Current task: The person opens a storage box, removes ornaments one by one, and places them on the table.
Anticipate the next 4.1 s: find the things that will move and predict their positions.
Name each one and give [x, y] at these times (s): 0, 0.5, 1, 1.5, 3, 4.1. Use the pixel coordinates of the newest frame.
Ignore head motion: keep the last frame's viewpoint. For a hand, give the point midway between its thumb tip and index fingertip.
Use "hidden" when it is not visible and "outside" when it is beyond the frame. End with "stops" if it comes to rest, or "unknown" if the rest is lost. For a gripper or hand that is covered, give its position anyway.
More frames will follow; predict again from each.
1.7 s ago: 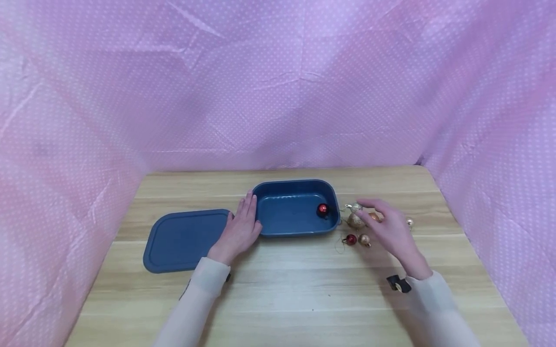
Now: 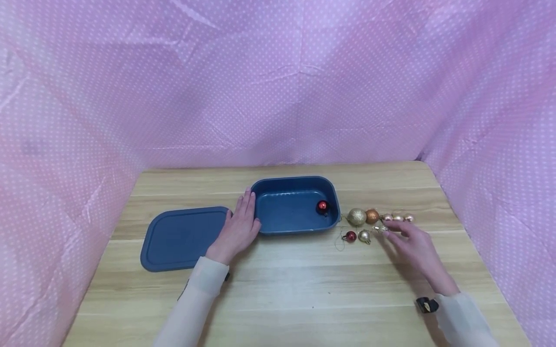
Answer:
right hand: [386, 230] [384, 234] [383, 235] [382, 235] [357, 214] [337, 217]

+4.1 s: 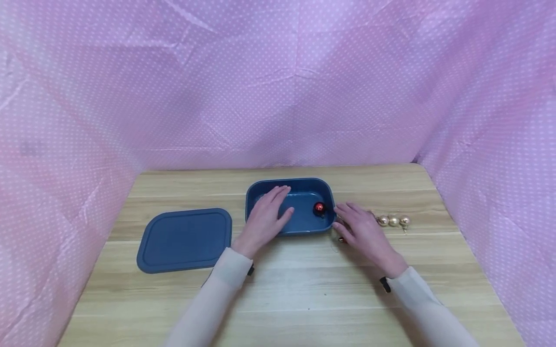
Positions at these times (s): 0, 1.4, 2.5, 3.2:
left hand: [290, 199] [319, 204] [318, 205] [314, 214]

